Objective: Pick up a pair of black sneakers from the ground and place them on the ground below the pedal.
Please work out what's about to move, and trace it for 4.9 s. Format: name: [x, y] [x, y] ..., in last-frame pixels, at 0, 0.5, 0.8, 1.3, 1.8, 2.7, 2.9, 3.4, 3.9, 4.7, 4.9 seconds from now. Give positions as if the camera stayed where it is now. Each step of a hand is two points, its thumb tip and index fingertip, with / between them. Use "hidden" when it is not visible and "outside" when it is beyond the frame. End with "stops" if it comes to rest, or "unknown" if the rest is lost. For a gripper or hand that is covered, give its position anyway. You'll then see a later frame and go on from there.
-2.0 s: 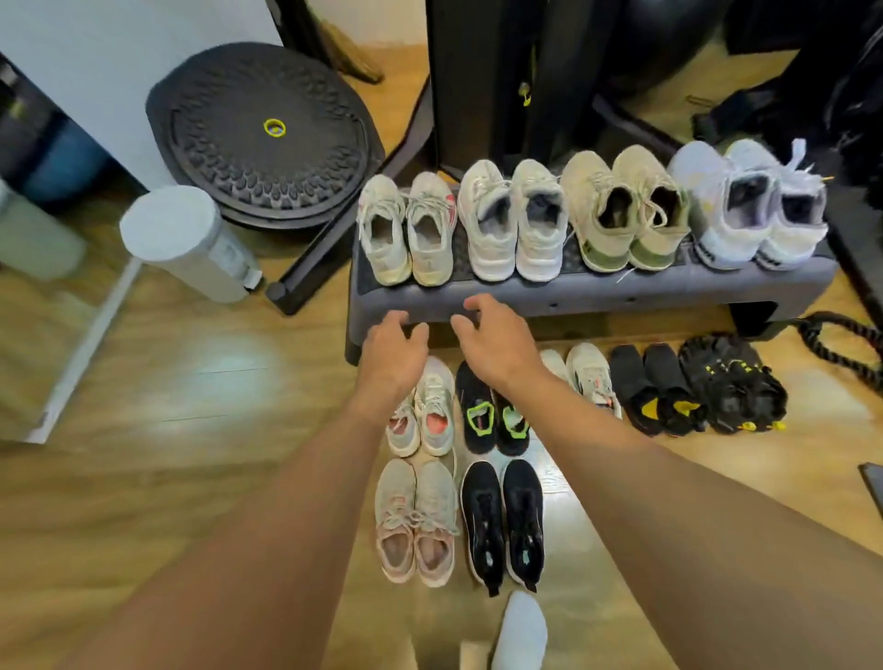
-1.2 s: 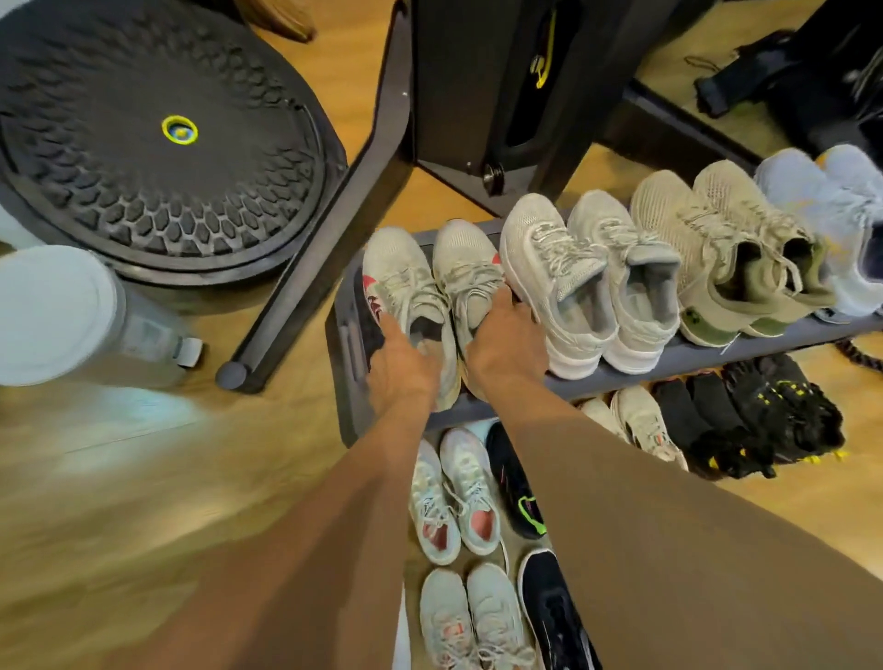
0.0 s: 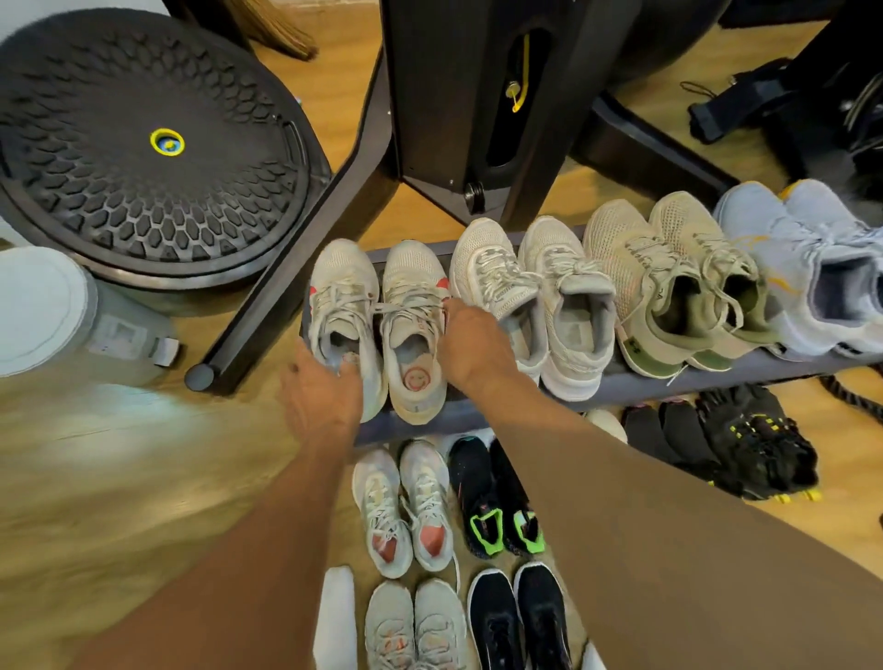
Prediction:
white sneaker: [497, 293] [498, 306] [496, 308] [497, 307] [508, 308] stops
beige and olive knit sneaker: [711, 276] [711, 276] [711, 276] [711, 276] [705, 269] [686, 284] [685, 287] [710, 278] [720, 286] stops
light blue sneaker: [786, 269] [786, 269] [786, 269] [786, 269] [786, 269] [786, 269] [786, 269] [786, 269] [784, 265] [785, 269] [805, 267]
light blue sneaker: [848, 249] [848, 249] [848, 249] [848, 249] [848, 249] [848, 249] [848, 249] [848, 249] [835, 266] [843, 266] [858, 264]
left hand: [341, 360]/[295, 340] [507, 339]/[473, 322] [492, 343]/[470, 323] [504, 342]/[471, 325] [693, 306]/[661, 289] [669, 330]/[650, 293] [673, 332]/[648, 292] [766, 283]/[724, 241] [819, 312]/[779, 298] [815, 312]/[776, 296] [849, 316]/[796, 298]
right hand: [447, 333]/[446, 305] [594, 313]/[610, 272] [610, 316]/[614, 302] [614, 318]/[615, 297] [750, 286]/[736, 256] [754, 325]/[761, 296] [752, 326]/[760, 291] [797, 272]/[781, 252] outside outside outside

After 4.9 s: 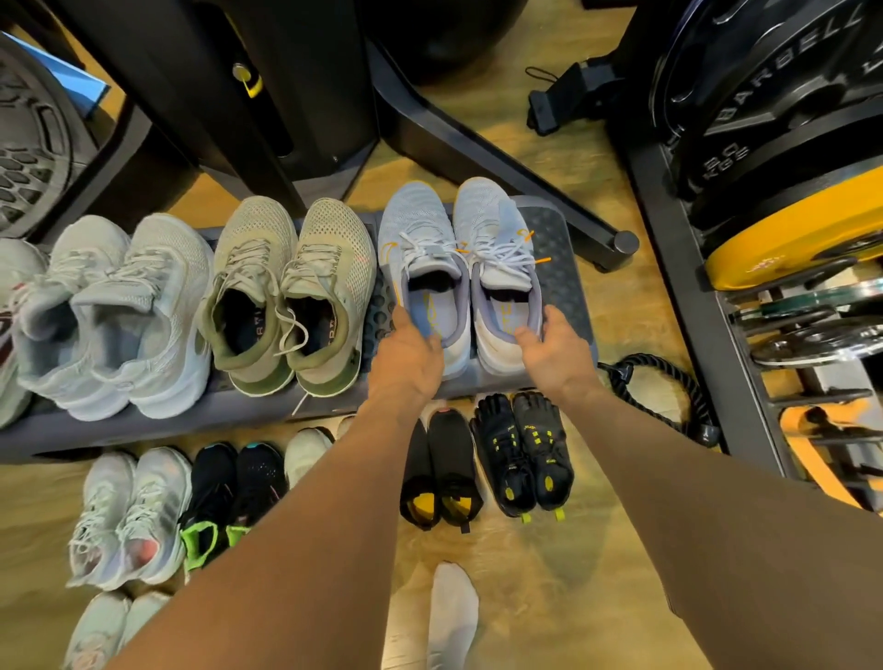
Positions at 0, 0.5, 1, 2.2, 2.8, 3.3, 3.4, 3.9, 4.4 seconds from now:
left hand: [431, 334]/[398, 311] [519, 519]/[501, 481] [537, 510]/[522, 498] [450, 498]/[448, 475] [407, 505]/[417, 468] [409, 508]/[405, 492] [380, 511]/[377, 492] [309, 537]/[311, 484] [310, 526]/[317, 479]
right hand: [520, 325]/[545, 308] [556, 499]/[563, 475] [542, 491]/[542, 469] [469, 495]/[458, 467] [451, 498]/[438, 474] [404, 496]/[402, 481] [380, 504]/[373, 484] [353, 513]/[329, 492] [344, 515]/[334, 501]

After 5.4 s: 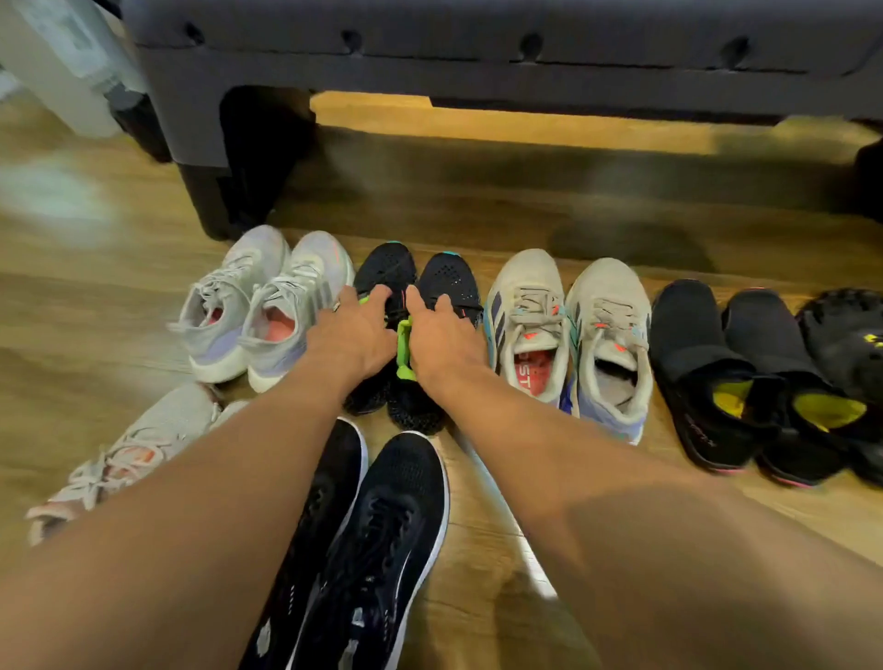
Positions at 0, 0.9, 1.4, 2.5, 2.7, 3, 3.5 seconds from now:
black sneaker with neon green collar: [435, 338] [446, 323] stops
pale grey and pink sneaker: [124, 456] hidden hidden [104, 486] [94, 508] [54, 549] outside
pale grey and pink sneaker: [220, 489] [220, 489] [220, 489] [181, 531] [174, 541] [154, 558] [121, 621]
left hand: [383, 332]/[383, 291] [328, 293]/[324, 256] [211, 308]/[213, 289] [116, 497]/[140, 463] [111, 513]/[149, 483] [105, 532]/[124, 511] [149, 509]/[170, 468]
right hand: [428, 342]/[415, 284] [317, 283]/[314, 261] [261, 296]/[253, 289] [152, 570]/[170, 512] [160, 549]/[168, 488] [159, 543]/[160, 510] [139, 587]/[152, 531]

